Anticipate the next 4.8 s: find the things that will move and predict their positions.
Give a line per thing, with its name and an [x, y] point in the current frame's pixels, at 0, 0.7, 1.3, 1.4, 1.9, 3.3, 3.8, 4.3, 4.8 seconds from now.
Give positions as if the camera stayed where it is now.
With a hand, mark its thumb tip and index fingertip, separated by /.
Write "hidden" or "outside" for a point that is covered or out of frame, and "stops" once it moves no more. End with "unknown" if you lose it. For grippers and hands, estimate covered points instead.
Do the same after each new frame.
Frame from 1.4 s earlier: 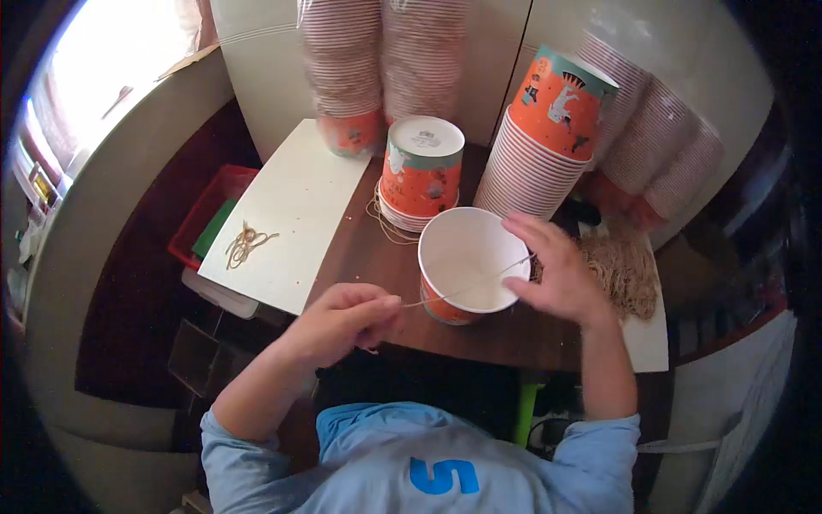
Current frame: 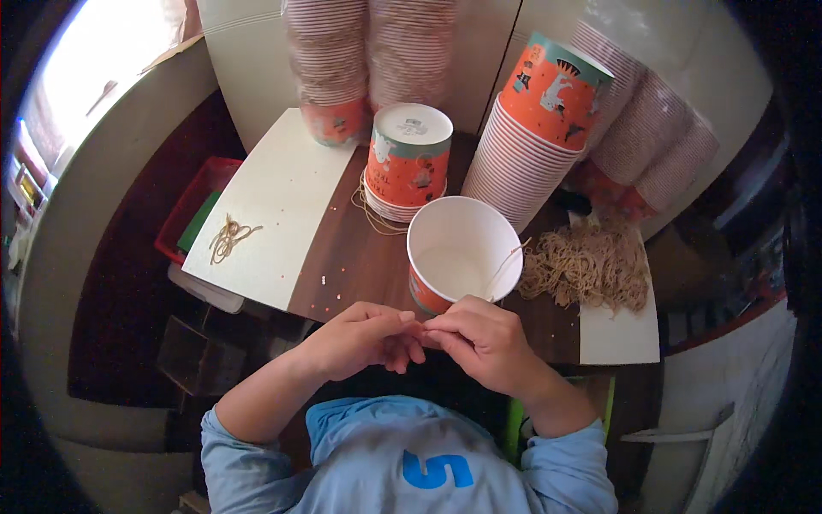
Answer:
orange paper bucket with white interior: [464, 254] [464, 254] [465, 254] [456, 269] [437, 292] [463, 289] stops
piece of tan twine: [492, 285] [494, 288] [500, 265] [506, 271] [488, 339] [507, 299] [510, 285] stops
left hand: [412, 314]/[426, 341] [419, 349]/[421, 349] [411, 249]/[406, 228] [406, 248]/[403, 232] [388, 256]/[401, 246] [401, 275]/[404, 270] [377, 289]/[377, 281] [390, 289]/[395, 275] [392, 290]/[395, 276]
right hand: [439, 336]/[433, 323] [436, 350]/[439, 341] [490, 222]/[492, 220] [487, 239]/[488, 237] [493, 274]/[495, 273] [482, 254]/[483, 249] [421, 283]/[420, 281] [418, 281]/[418, 281] [414, 280]/[416, 279]

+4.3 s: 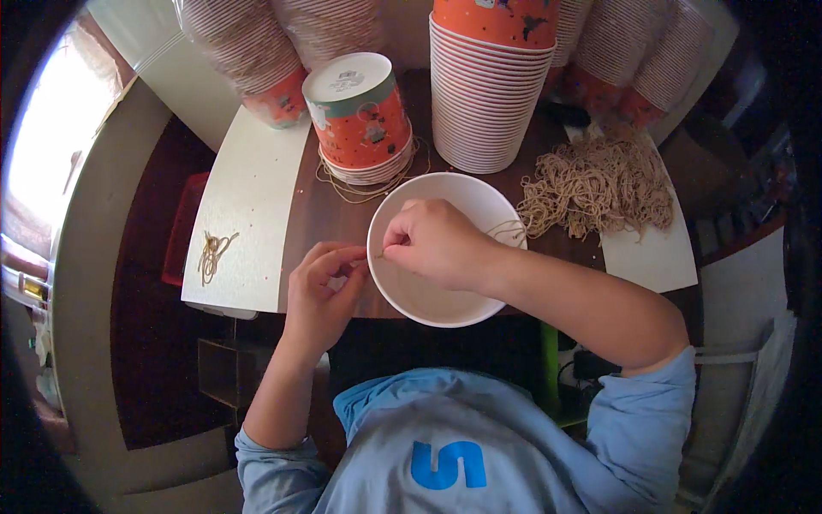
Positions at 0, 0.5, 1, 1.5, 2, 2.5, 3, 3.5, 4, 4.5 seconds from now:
orange paper bucket with white interior: [446, 251] [447, 250] [449, 250] [459, 247] [454, 243] [487, 298] [466, 286] [458, 233] [444, 228] [431, 237]
piece of tan twine: [501, 231] [501, 231] [502, 233] [399, 285] [418, 297] [405, 315] [399, 270] [385, 249] [400, 249] [368, 261]
left hand: [363, 269]/[364, 251] [365, 270]/[365, 252] [365, 267]/[367, 254] [368, 317]/[373, 318] [390, 291]/[399, 287] [397, 310]/[410, 302] [375, 281]/[386, 270] [375, 262]/[385, 248] [368, 268]/[373, 236] [387, 276]/[384, 243]
right hand: [392, 251]/[394, 250] [386, 252]/[390, 249] [384, 251]/[388, 253] [453, 334]/[431, 268] [443, 303]/[446, 286] [395, 295]/[404, 276] [452, 309]/[454, 285] [475, 314]/[468, 288] [409, 255]/[407, 254] [376, 287]/[365, 282]

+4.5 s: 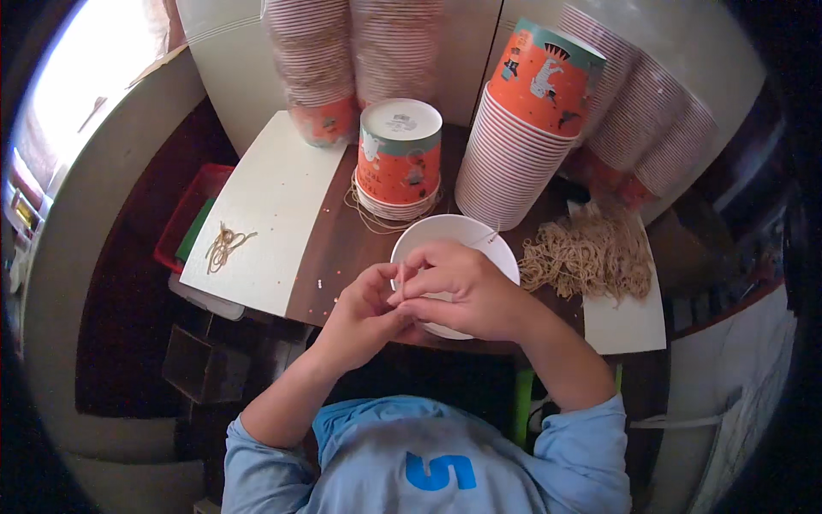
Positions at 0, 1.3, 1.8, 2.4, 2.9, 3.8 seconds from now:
orange paper bucket with white interior: [455, 274] [447, 279] [431, 265] [379, 254] [362, 252] [375, 258]
piece of tan twine: [402, 283] [406, 326] [400, 317] [376, 310] stops
left hand: [414, 299]/[413, 271] [396, 336]/[391, 296] [389, 329]/[384, 311] [369, 325]/[361, 315] [364, 325]/[355, 319] [381, 335]/[378, 323]
right hand: [410, 305]/[401, 299] [430, 349]/[434, 346] [420, 339]/[422, 329] [391, 329]/[383, 315] [393, 317]/[381, 313] [397, 320]/[386, 320]

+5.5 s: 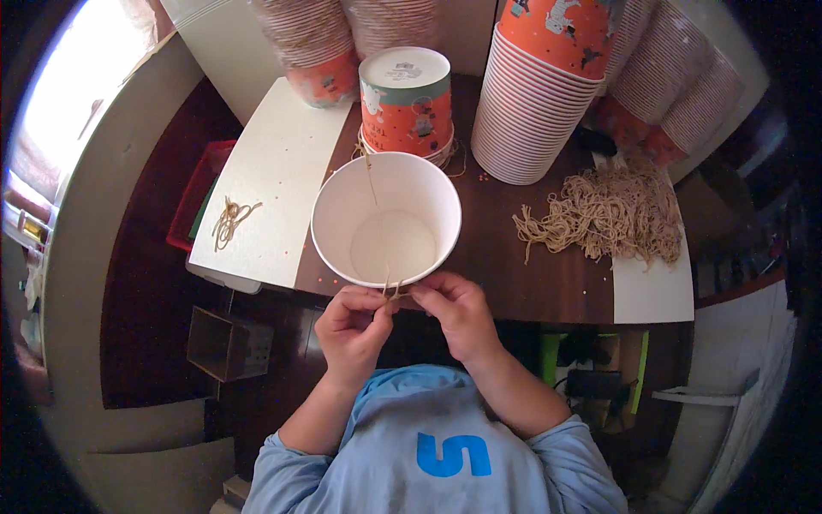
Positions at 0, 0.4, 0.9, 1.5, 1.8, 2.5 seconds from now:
orange paper bucket with white interior: [385, 220] [383, 221] [379, 218] [379, 216] [376, 217] [357, 241]
piece of tan twine: [389, 283] [391, 287] [388, 286] [396, 294] [401, 293] [362, 277]
left hand: [387, 308]/[379, 303] [389, 310]/[381, 308] [388, 320]/[390, 298] [380, 306]/[391, 285] [386, 307]/[389, 293] [325, 293]/[335, 313]
right hand: [417, 287]/[410, 285] [419, 282]/[425, 282] [411, 307]/[405, 294] [412, 308]/[414, 302] [418, 304]/[421, 293] [395, 313]/[391, 305]

